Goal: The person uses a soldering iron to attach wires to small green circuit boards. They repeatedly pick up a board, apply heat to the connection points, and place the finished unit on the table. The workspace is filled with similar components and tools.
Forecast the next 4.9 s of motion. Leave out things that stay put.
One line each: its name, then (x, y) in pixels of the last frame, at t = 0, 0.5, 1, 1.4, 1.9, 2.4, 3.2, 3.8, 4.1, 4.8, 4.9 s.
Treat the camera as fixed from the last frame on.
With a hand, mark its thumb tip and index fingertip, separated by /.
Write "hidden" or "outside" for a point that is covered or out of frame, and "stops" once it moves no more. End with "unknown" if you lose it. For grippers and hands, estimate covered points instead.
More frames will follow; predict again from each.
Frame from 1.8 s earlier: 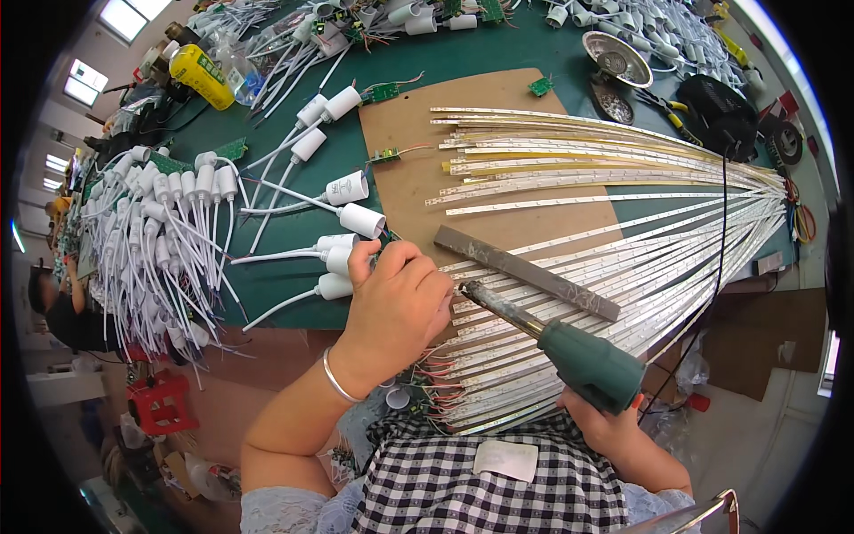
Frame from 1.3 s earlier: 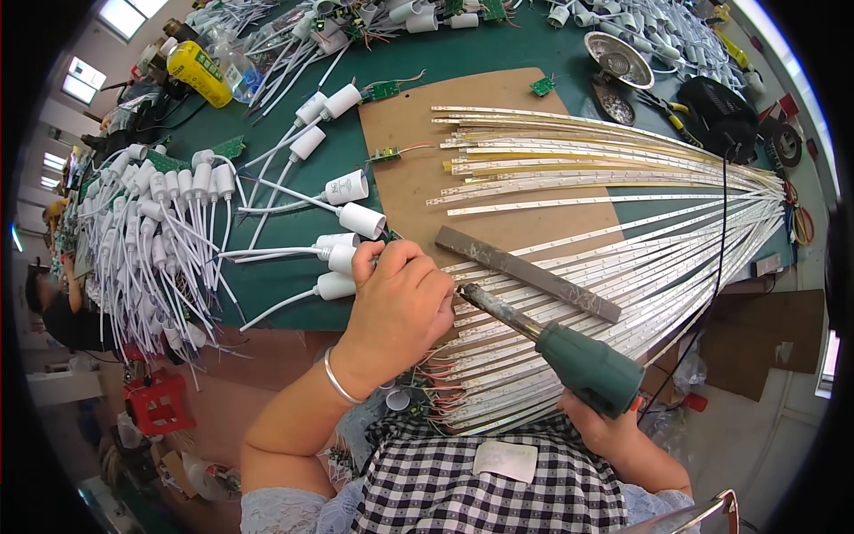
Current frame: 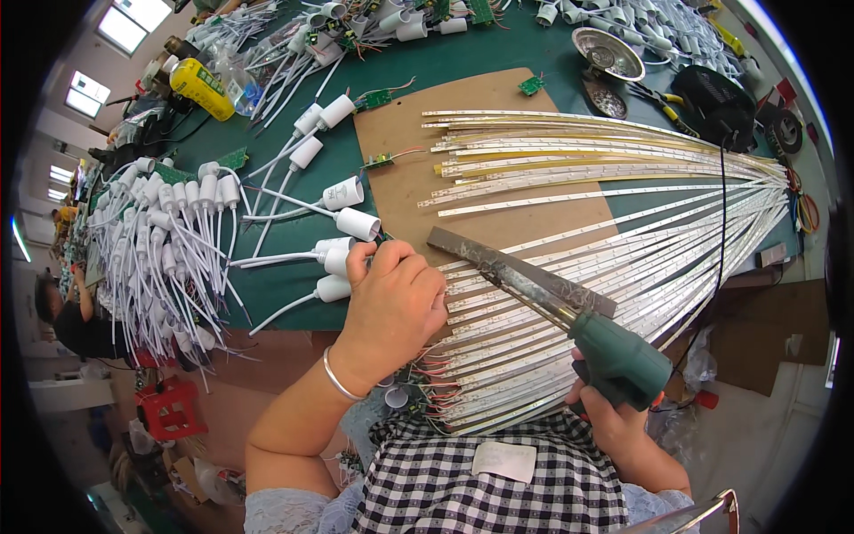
green soldering gun: (615, 355) (616, 353) (614, 352) (595, 360) (594, 360) (592, 360) (592, 361) (587, 361) (610, 357) (619, 357) (623, 357)
white socket with wired circuit board: (338, 262) (337, 264) (338, 262) (339, 267) (350, 275) (353, 288) stops
left hand: (433, 296)/(435, 292) (427, 314)/(434, 308) (428, 304)/(429, 299) (439, 295)/(438, 293) stops
right hand: (585, 396)/(587, 346) (584, 395)/(587, 342) (583, 393)/(587, 343) (567, 397)/(565, 376) (573, 393)/(569, 359) (566, 397)/(565, 367) (565, 396)/(563, 373) (563, 399)/(562, 373) (584, 394)/(579, 355) (588, 397)/(588, 348) (591, 398)/(594, 345)

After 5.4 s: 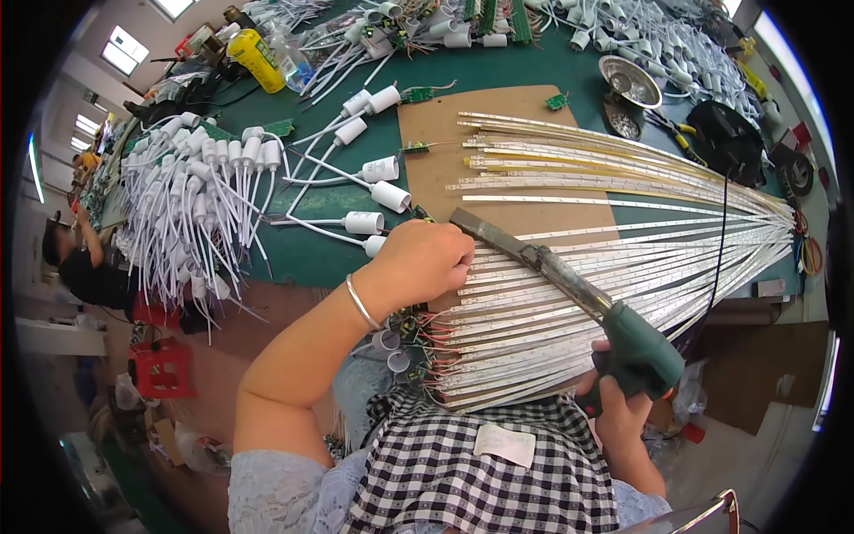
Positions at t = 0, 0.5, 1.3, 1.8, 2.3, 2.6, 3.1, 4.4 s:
green soldering gun: (639, 348) (635, 345) (641, 344) (628, 353) (606, 359) (601, 363) (592, 367) (580, 371)
white socket with wired circuit board: (380, 170) (380, 170) hidden hidden (353, 281) stops
left hand: (459, 268)/(456, 265) (462, 270)/(460, 265) (434, 140)/(431, 136) (428, 269)/(428, 262) (449, 284)/(451, 278) (439, 282)/(444, 276) (442, 287)/(450, 282) (445, 290)/(453, 281)
right hand: (600, 380)/(614, 336) (597, 376)/(611, 332) (601, 374)/(616, 329) (589, 389)/(603, 338) (571, 396)/(580, 349) (566, 397)/(577, 350) (561, 400)/(566, 357) (552, 396)/(550, 374)

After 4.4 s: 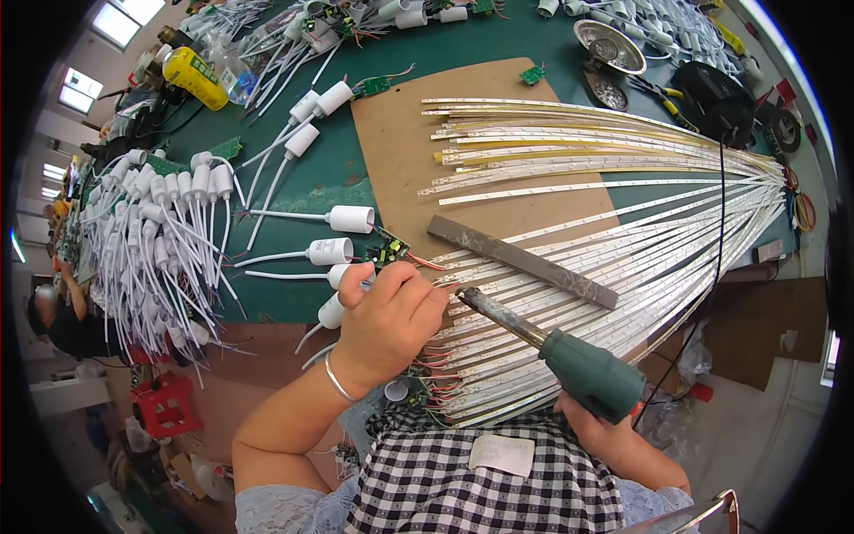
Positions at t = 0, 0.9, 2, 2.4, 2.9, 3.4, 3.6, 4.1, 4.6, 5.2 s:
green soldering gun: (588, 372) (601, 369) (617, 350) (615, 347) (603, 362) (587, 371) (582, 370) (625, 335) (581, 266) (605, 371)
right hand: (561, 402)/(557, 379) (576, 397)/(569, 361) (575, 396)/(586, 336) (574, 394)/(586, 336) (570, 401)/(572, 360) (557, 404)/(556, 384) (556, 404)/(553, 385) (584, 385)/(592, 316) (546, 320)/(548, 252) (573, 408)/(568, 367)

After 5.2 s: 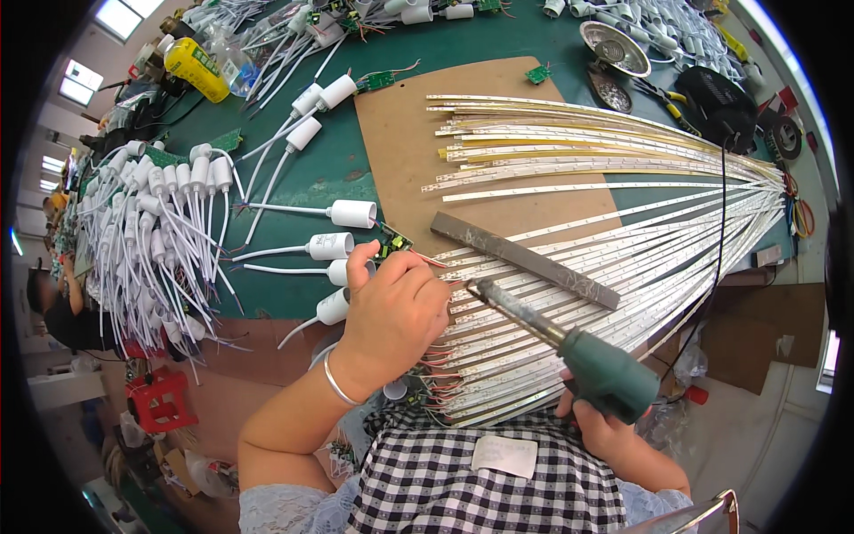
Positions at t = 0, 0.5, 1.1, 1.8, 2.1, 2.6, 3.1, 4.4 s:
green soldering gun: (606, 371) (587, 369) (611, 356) (571, 258) (560, 264) (558, 268) (556, 268) (564, 266)
right hand: (573, 408)/(569, 367) (566, 406)/(558, 376) (577, 397)/(581, 349) (548, 310)/(539, 245) (522, 316)/(520, 255) (512, 324)/(512, 265) (511, 323)/(513, 264) (524, 315)/(530, 251)

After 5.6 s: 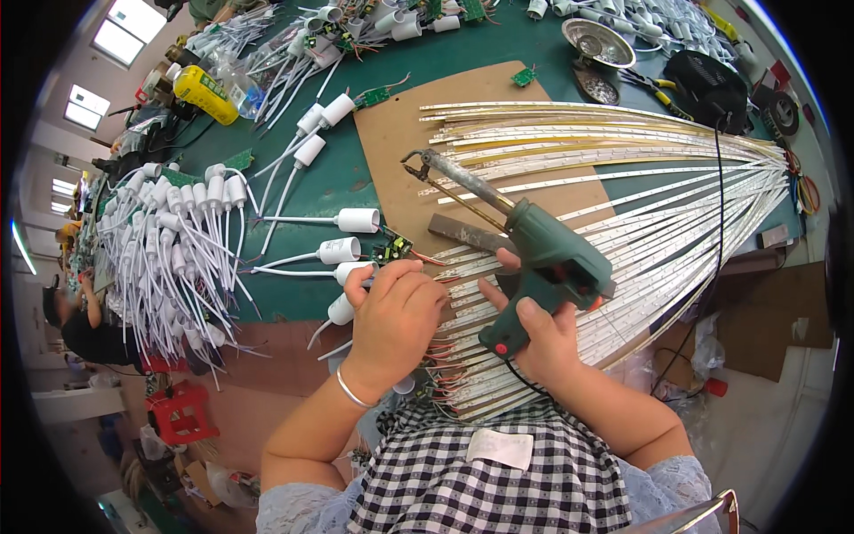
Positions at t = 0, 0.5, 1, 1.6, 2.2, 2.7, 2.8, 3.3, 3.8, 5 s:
green soldering gun: (555, 255) (555, 255) (556, 265) (581, 265) (597, 370) (588, 368) (588, 368) (640, 345) (582, 239) (574, 254)
white socket with wired circuit board: (342, 308) (342, 309) (344, 308) (346, 302) (348, 304) (348, 304) (348, 303) (346, 305) (345, 305) (378, 332)
left hand: (438, 302)/(440, 295) (439, 297)/(439, 292) (444, 297)/(449, 287) (448, 294)/(449, 291) (449, 294)/(446, 294) (449, 295)/(448, 294) (449, 295)/(448, 294) (447, 294)/(445, 295) (443, 299)/(444, 296) (388, 347)/(373, 305)
right hand: (516, 303)/(525, 244) (513, 305)/(520, 248) (509, 317)/(516, 257) (540, 319)/(540, 259) (565, 402)/(561, 381) (560, 402)/(558, 380) (560, 402)/(558, 380) (598, 387)/(600, 330) (539, 294)/(546, 227) (516, 313)/(528, 251)

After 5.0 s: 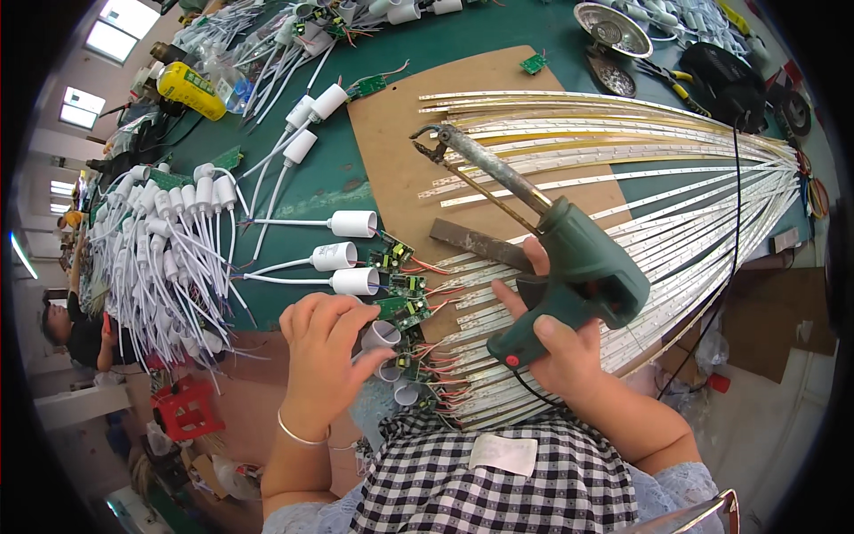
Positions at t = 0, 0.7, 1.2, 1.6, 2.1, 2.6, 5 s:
green soldering gun: (587, 260) (576, 247) (569, 249) (589, 250) (718, 308) (695, 326) hidden
white socket with wired circuit board: (378, 339) (380, 336) (332, 320) (338, 319) stops
white socket with wired circuit board: (328, 101) (328, 101) (328, 101) (328, 101) (306, 109) (289, 116) (347, 263)
left hand: (388, 357)/(370, 315) (388, 361)/(389, 339) (405, 342)/(396, 321) (417, 296)/(421, 280) (380, 109)/(376, 92) (377, 65)/(374, 65) (428, 334)/(430, 324)
right hand: (524, 326)/(536, 255) (522, 312)/(531, 240) (522, 309)/(532, 238) (545, 300)/(552, 232) (684, 342)/(687, 271) (665, 359)/(649, 301) unknown

